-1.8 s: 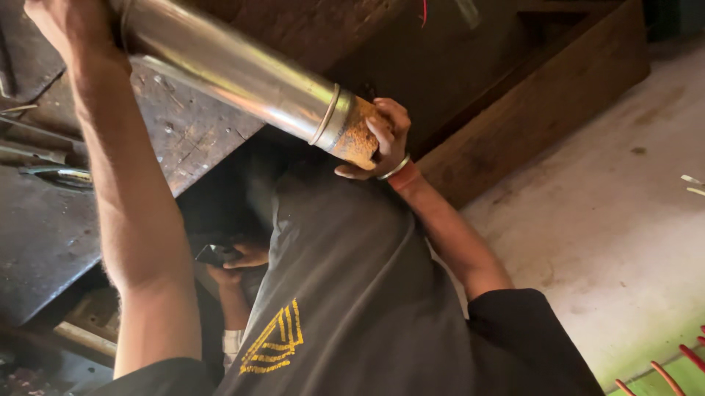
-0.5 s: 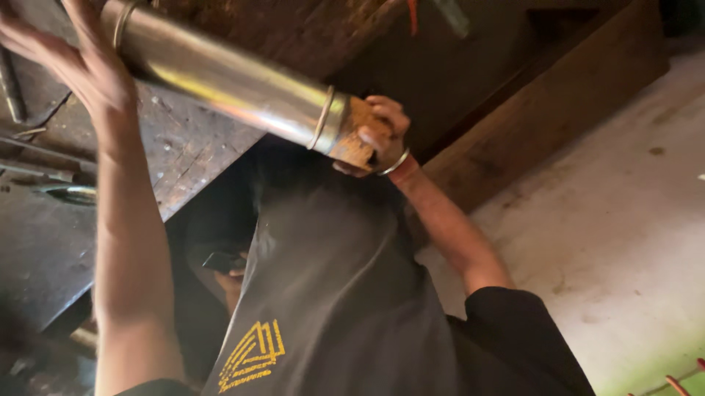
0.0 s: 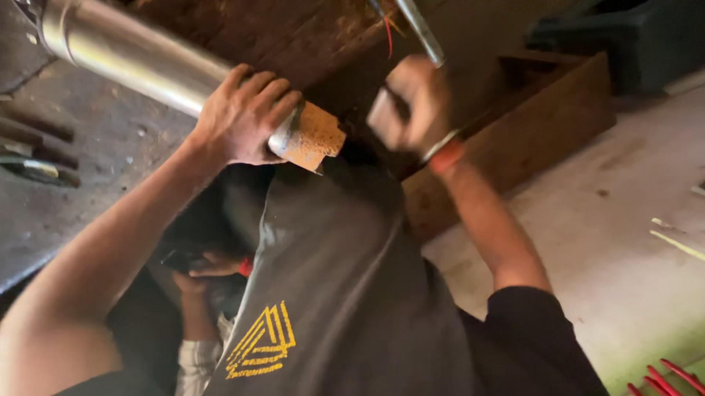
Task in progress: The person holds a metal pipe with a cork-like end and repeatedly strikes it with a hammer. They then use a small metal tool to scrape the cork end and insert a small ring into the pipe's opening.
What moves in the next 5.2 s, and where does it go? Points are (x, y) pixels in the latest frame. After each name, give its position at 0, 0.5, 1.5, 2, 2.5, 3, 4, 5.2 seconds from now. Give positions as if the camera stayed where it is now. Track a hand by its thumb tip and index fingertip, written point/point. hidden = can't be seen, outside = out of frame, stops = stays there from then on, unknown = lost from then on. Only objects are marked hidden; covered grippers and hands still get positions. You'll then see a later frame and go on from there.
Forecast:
steel pipe with cork-like orange end: (182, 79) (186, 77) (208, 84) (199, 81) (197, 78) (188, 69) (188, 78) (189, 54)
metal-handled hammer: (416, 26) (403, 20) (376, 130) (374, 128) (395, 121) (377, 122) (391, 115) (404, 110)
left hand: (285, 152)/(296, 83) (287, 149)/(293, 83) (292, 134)/(291, 88) (293, 139)/(290, 88) (293, 139)/(291, 87) (294, 152)/(289, 88) (298, 155)/(291, 87) (291, 150)/(290, 83)
right hand: (368, 101)/(385, 75) (393, 17)/(398, 4) (380, 146)/(380, 113) (384, 142)/(385, 110) (384, 139)/(386, 107) (382, 140)/(385, 108) (380, 135)/(383, 102) (396, 129)/(406, 102)

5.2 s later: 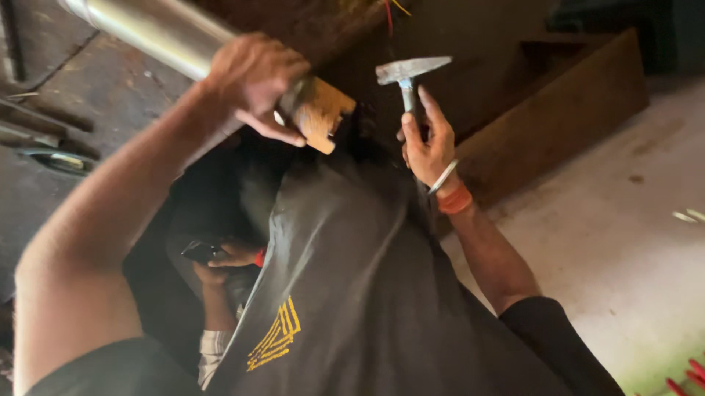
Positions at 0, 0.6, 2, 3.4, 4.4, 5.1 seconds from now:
steel pipe with cork-like orange end: (189, 46) (218, 24) (207, 19) (219, 30) (212, 25) (210, 30)
metal-handled hammer: (410, 99) (424, 112) (400, 95) (428, 105) (394, 104) (405, 106)
left hand: (294, 142)/(293, 74) (325, 118)/(318, 39) (327, 121)/(322, 41) (324, 130)/(323, 50) (321, 136)/(321, 57) (316, 138)/(314, 60)
right hand: (402, 120)/(412, 91) (422, 125)/(433, 92) (409, 113)/(412, 92) (411, 119)/(422, 86) (401, 122)/(408, 90) (411, 119)/(420, 86)

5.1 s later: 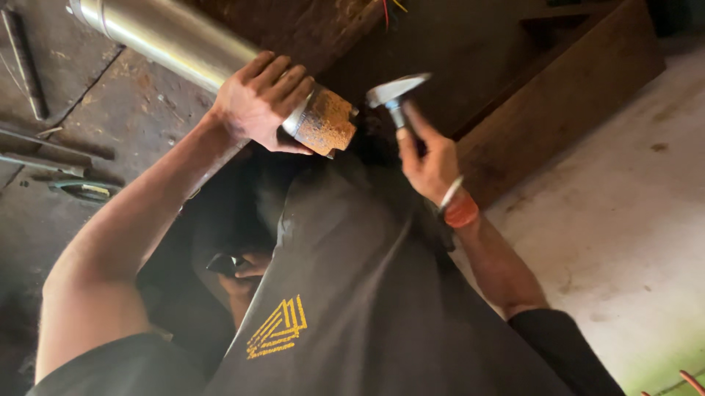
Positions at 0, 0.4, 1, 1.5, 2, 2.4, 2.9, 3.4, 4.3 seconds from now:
steel pipe with cork-like orange end: (204, 57) (217, 60) (191, 96) (188, 93) (194, 98) (183, 102) (187, 97) (187, 98) (191, 107)
metal-handled hammer: (399, 117) (457, 99) (396, 122) (394, 102) (380, 107) (371, 120) (378, 107) (357, 113) (359, 70)
left hand: (313, 153)/(306, 77) (325, 136)/(309, 79) (281, 132)/(291, 79) (310, 126)/(272, 67) (308, 126)/(283, 75) (310, 135)/(277, 80) (310, 141)/(280, 77) (309, 147)/(282, 81) (313, 156)/(282, 96)
right hand: (406, 129)/(412, 97) (448, 111)/(461, 77) (401, 133)/(407, 106) (407, 120)/(410, 82) (392, 119)/(394, 79) (385, 129)/(386, 91) (389, 121)/(392, 80) (378, 129)/(376, 89) (375, 71)/(380, 28)

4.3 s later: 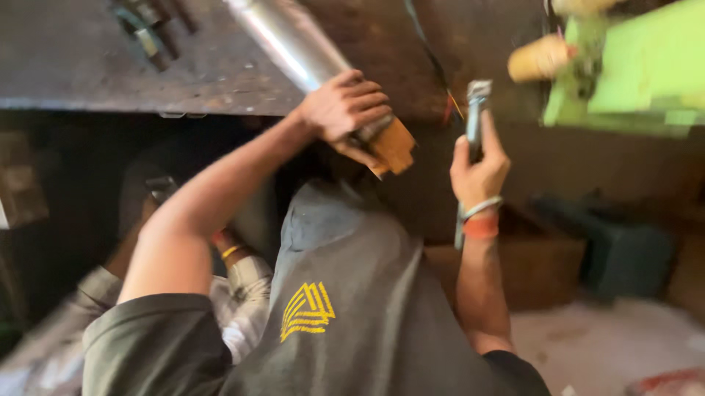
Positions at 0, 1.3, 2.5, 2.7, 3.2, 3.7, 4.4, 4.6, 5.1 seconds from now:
steel pipe with cork-like orange end: (311, 62) (394, 85) (393, 70) (388, 71) (392, 110) (403, 132) stops
metal-handled hammer: (475, 126) (499, 138) stops
small flat metal scraping blade: hidden hidden hidden (573, 151) (562, 190) (436, 180) (422, 172) (420, 171) (410, 167)
left hand: (372, 163)/(384, 105) (406, 161)/(397, 109) (407, 171)/(417, 131) (406, 168)/(413, 131) (399, 149)/(403, 121) (391, 125)/(410, 111) (387, 120)/(411, 110) (384, 118)/(408, 110) (377, 122)/(397, 113)
right hand: (463, 134)/(486, 109) (402, 217)/(441, 195) unknown

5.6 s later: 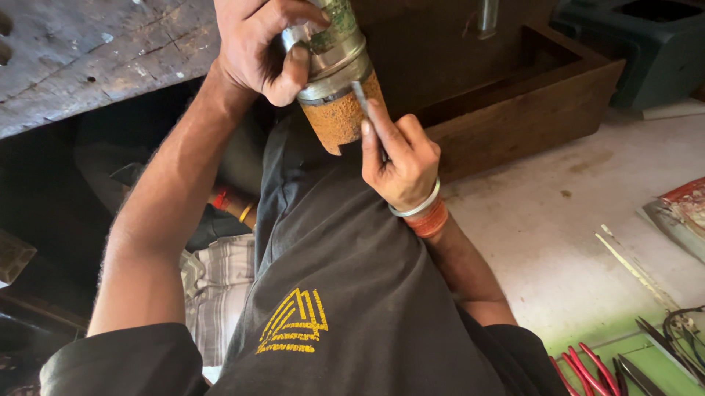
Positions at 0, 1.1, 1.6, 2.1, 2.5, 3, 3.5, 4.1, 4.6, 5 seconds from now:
steel pipe with cork-like orange end: (328, 49) (332, 37) (333, 33) (326, 31) (331, 26) (326, 22) (330, 26) stops
small flat metal scraping blade: (361, 100) (365, 111) (357, 88) (356, 98) (358, 90) (355, 93) (361, 93) (359, 94) (355, 85) (352, 79)
left hand: (293, 46)/(314, 21) (305, 48)/(313, 20) (305, 49)/(314, 22) (311, 50)/(313, 24) (308, 50)/(313, 22) (307, 47)/(312, 23) stops
right hand: (369, 122)/(373, 97) (370, 128)/(370, 102) (370, 128)/(366, 100) (369, 131)/(366, 100) (371, 130)/(364, 98) (371, 127)/(365, 96) (370, 119)/(370, 96) (368, 119)/(364, 89) stops

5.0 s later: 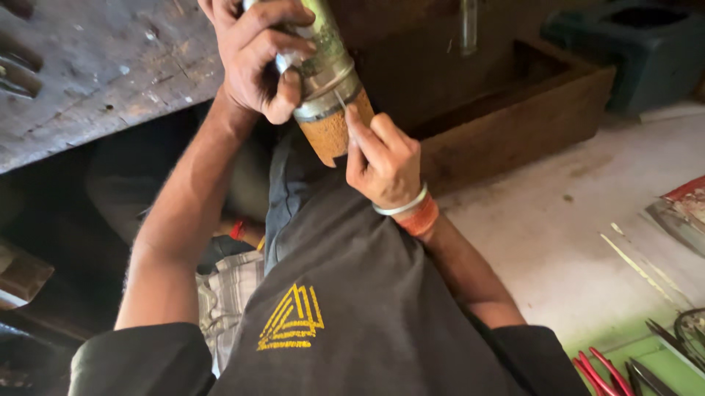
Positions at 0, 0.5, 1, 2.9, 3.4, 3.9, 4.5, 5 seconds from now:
steel pipe with cork-like orange end: (319, 55) (320, 54) (321, 53) (310, 75) (329, 59) (341, 49) (323, 44) (328, 66)
metal-handled hammer: (469, 25) (469, 25) (469, 25) (469, 25) (456, 45) (534, 178) (460, 177) (430, 159)
small flat metal scraping blade: (342, 102) (347, 117) (345, 104) hidden hidden hidden hidden hidden
left hand: (300, 72)/(303, 49) (298, 72)/(302, 50) (298, 70)/(302, 45) (282, 83)/(331, 36) unknown
right hand: (358, 138)/(350, 109) (359, 140)/(352, 113) (357, 140)/(352, 115) (487, 10)/outside (502, 17)/(500, 17) (485, 156)/(484, 146) (440, 171)/(445, 160) (426, 172)/(430, 159)

